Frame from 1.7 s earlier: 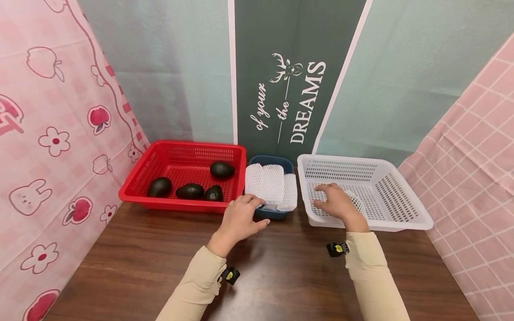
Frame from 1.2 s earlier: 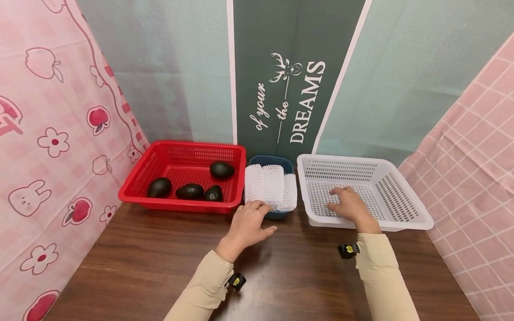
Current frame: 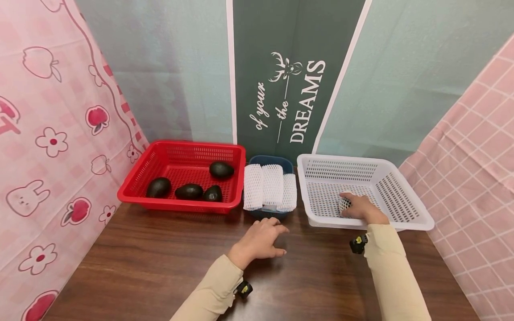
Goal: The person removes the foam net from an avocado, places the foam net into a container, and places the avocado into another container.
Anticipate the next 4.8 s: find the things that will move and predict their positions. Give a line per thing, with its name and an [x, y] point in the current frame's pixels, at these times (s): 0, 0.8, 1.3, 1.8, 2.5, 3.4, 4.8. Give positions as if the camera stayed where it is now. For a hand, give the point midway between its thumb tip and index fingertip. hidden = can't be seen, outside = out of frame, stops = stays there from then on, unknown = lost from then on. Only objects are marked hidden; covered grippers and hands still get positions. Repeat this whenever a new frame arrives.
dark green avocado: [348, 205] [349, 195] [343, 190] [326, 189] [305, 199] [280, 220] [264, 231]
white foam net sleeve: [346, 205] [347, 194] [341, 189] [326, 188] [304, 198] [279, 220] [263, 230]
left hand: [293, 244] [290, 236] [282, 232] [271, 230] [257, 233] [241, 237] [227, 238]
right hand: [348, 206] [350, 196] [344, 193] [331, 188] [313, 199] [289, 219] [273, 231]

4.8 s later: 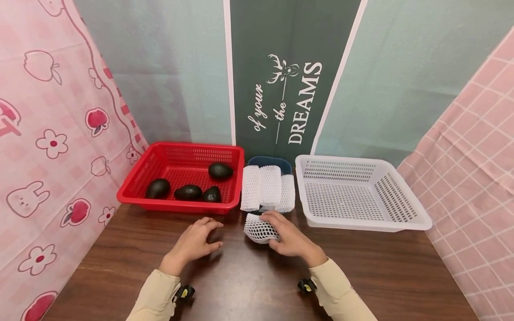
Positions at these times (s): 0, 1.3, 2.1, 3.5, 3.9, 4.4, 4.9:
left hand: [225, 238] [241, 233] [252, 232] stops
right hand: [271, 231] [278, 234] [287, 234] [290, 235] [292, 234] [293, 235] [286, 234]

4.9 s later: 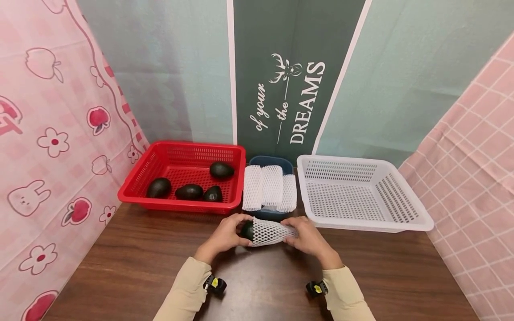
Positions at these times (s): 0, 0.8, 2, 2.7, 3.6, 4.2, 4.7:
dark green avocado: [257, 232] [258, 233] [245, 232] [239, 232] [224, 233] [214, 230] [212, 230]
white foam net sleeve: [271, 232] [267, 234] [286, 234] [281, 229] [276, 187] [275, 178] [273, 181]
left hand: [256, 234] [258, 236] [244, 236] [238, 236] [222, 237] [212, 235] [210, 235]
right hand: [288, 234] [283, 236] [303, 235] [298, 229] [292, 191] [291, 178] [293, 179]

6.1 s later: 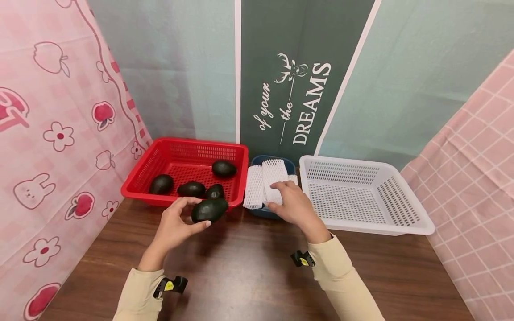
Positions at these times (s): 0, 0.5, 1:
dark green avocado: [210, 210] [212, 194] [215, 186]
left hand: [208, 216] [212, 197] [219, 188]
right hand: [274, 197] [260, 200] [255, 200]

